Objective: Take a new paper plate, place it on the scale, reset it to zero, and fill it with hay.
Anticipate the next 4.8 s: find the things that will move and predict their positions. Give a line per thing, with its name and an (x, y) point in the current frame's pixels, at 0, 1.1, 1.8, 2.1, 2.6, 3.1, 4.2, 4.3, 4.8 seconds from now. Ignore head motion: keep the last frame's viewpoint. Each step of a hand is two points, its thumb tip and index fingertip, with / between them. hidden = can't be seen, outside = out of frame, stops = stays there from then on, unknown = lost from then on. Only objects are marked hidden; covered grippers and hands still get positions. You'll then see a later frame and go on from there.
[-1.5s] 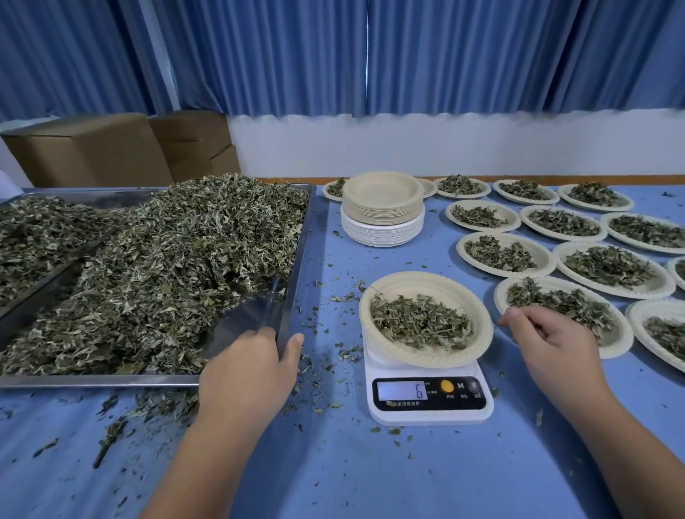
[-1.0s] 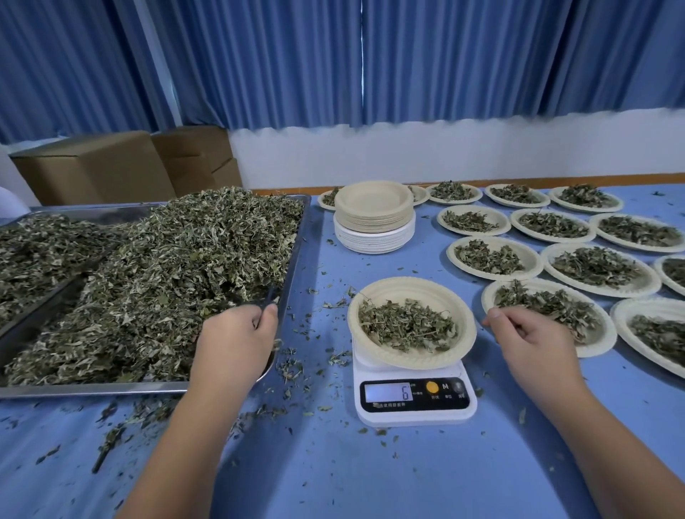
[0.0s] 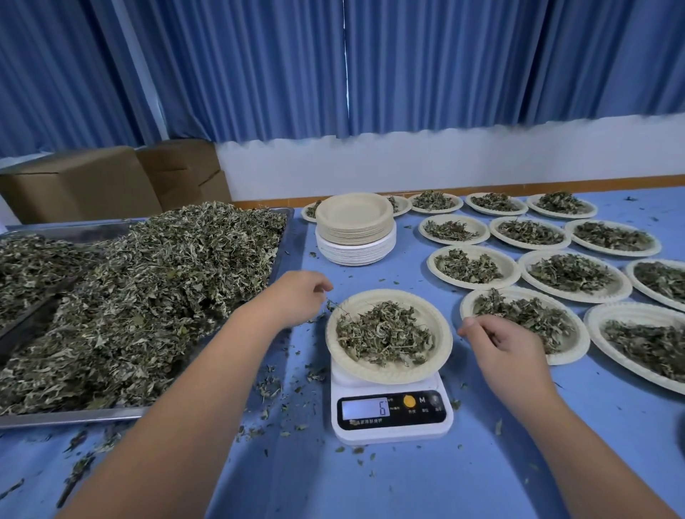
left hand: (320, 291)/(330, 287) (355, 273)/(371, 249) (224, 352)/(201, 351) (243, 350)/(240, 361) (256, 358)/(240, 379) (242, 349)/(228, 378) (397, 265)/(398, 280) (383, 258)/(388, 273) (312, 306)/(323, 304)

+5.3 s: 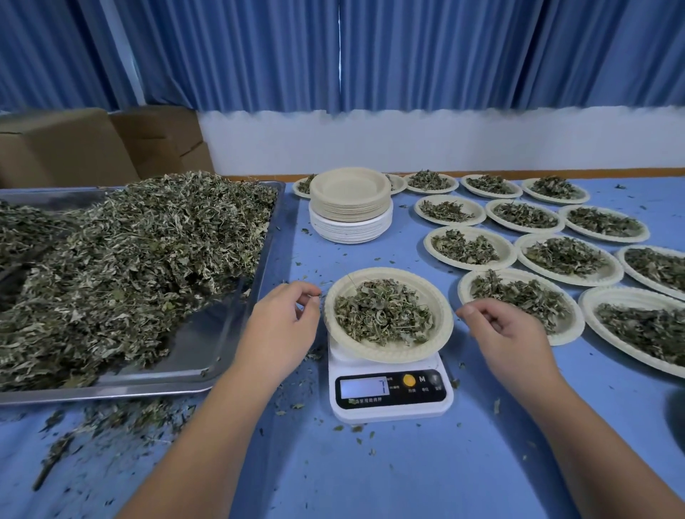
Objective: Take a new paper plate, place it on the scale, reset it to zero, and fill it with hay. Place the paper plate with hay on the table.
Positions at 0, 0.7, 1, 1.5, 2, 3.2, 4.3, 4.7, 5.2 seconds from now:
beige paper plate: (389, 315) (395, 308) (459, 305) outside outside outside hidden hidden hidden
left hand: (313, 297)/(322, 293) (331, 298)/(347, 293) (387, 297)/(406, 288) outside outside (567, 275)/(604, 268) (263, 284)/(264, 288) (261, 290)/(260, 290) (261, 290)/(260, 291)
right hand: (464, 308)/(455, 320) (466, 308)/(465, 334) (532, 308)/(519, 307) outside outside outside (340, 201)/(339, 175) (346, 198)/(347, 212) (347, 190)/(343, 196)

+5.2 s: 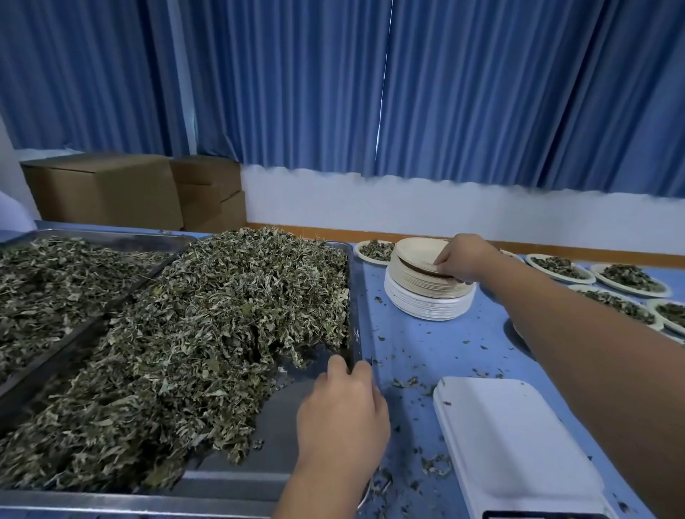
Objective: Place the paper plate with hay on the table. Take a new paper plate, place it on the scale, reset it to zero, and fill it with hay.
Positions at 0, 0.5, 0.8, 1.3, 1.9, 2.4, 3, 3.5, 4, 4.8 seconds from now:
beige paper plate: (430, 256) (426, 246) (433, 260) (501, 395) (508, 422) stops
handful of hay: hidden hidden hidden hidden hidden hidden hidden hidden (321, 433) (498, 358)
left hand: (376, 378)/(369, 378) (376, 379)/(368, 373) (372, 376)/(364, 372) (374, 393)/(365, 381) (314, 353)/(292, 328) (308, 402)/(296, 389) (382, 442)/(344, 439) (390, 464)/(342, 453) (371, 441)/(352, 464) (538, 333)/(519, 357)
right hand: (443, 266)/(435, 271) (438, 257)/(434, 258) (446, 288)/(441, 288) (542, 460)/(519, 448) (584, 456)/(554, 438) (637, 431)/(610, 424) (637, 432)/(616, 430) (642, 433)/(617, 431) (643, 432)/(618, 434) (640, 430)/(632, 441)

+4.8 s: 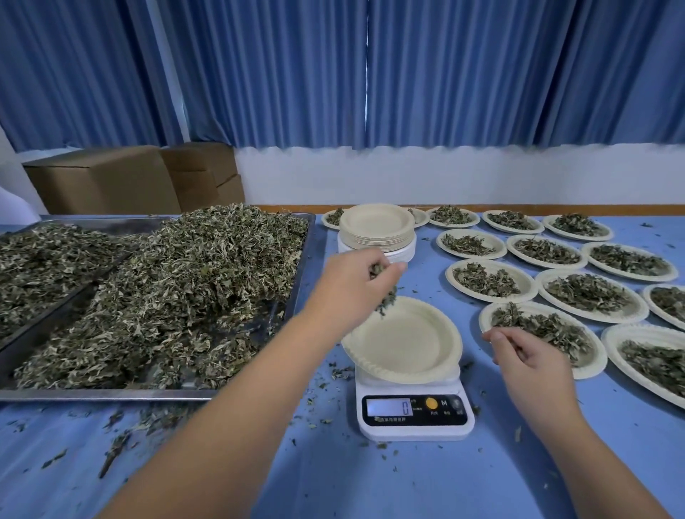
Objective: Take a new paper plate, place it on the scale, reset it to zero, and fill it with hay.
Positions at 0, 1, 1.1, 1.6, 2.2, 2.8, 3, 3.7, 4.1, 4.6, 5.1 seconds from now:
handful of hay: (382, 287) (402, 340) (402, 340) (402, 340) (402, 340) (402, 340) (402, 340) hidden hidden hidden hidden
handful of hay: hidden hidden hidden hidden (258, 343) (360, 295) (392, 283) (400, 330) hidden hidden hidden
left hand: (400, 262)/(389, 283) (296, 345)/(261, 346) (296, 353)/(260, 357) (294, 359)/(266, 370) (273, 328)/(253, 354) (372, 238)/(360, 267) (415, 267)/(404, 277) (282, 326)/(278, 323) (292, 343)/(272, 359) (293, 349)/(271, 374) (316, 340)/(322, 325)

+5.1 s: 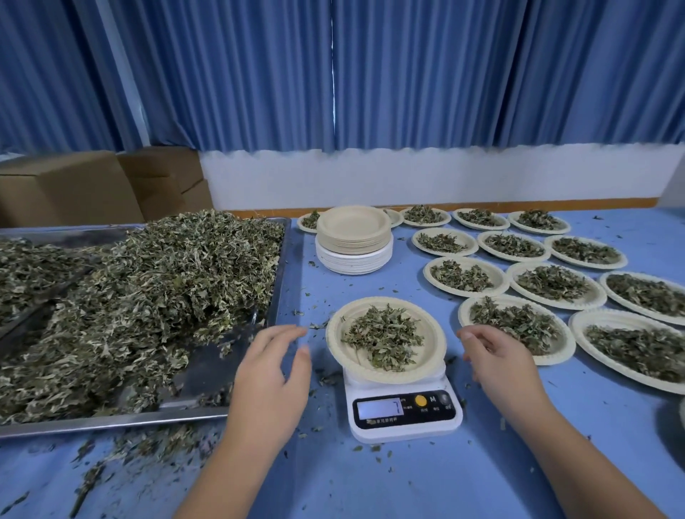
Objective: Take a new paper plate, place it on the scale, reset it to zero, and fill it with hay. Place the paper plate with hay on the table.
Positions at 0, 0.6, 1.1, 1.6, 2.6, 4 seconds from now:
beige paper plate: (386, 339) (385, 336) (508, 325) outside outside hidden
left hand: (303, 346)/(308, 330) (334, 347)/(335, 330) (457, 332)/(463, 306) outside outside (275, 309)/(280, 309)
right hand: (465, 332)/(453, 336) (446, 336)/(442, 352) (593, 345)/(589, 353) outside outside (374, 262)/(381, 280)

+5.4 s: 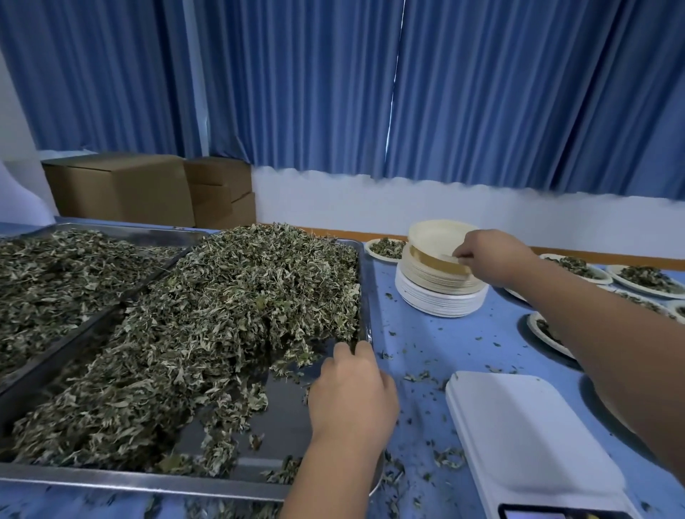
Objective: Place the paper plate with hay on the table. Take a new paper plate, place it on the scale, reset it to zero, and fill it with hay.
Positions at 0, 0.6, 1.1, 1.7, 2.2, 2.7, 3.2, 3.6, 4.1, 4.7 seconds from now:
beige paper plate: (446, 242) (525, 392) (534, 423) (538, 426) stops
left hand: (378, 360)/(369, 347) (377, 373)/(364, 359) (381, 377)/(368, 366) (381, 382)/(366, 372) (340, 368)/(306, 350) (315, 334)/(288, 310) (292, 384)/(302, 347) (369, 368)/(349, 368) (394, 425)/(355, 388) (400, 443)/(356, 460)
right hand: (466, 256)/(466, 265) (581, 444)/(542, 429) (614, 461)/(574, 441) (624, 385)/(600, 384) (616, 387)/(596, 388) (626, 382)/(599, 380) (624, 379)/(600, 378) (630, 381)/(603, 379) (633, 381)/(609, 378) (637, 383)/(611, 379)

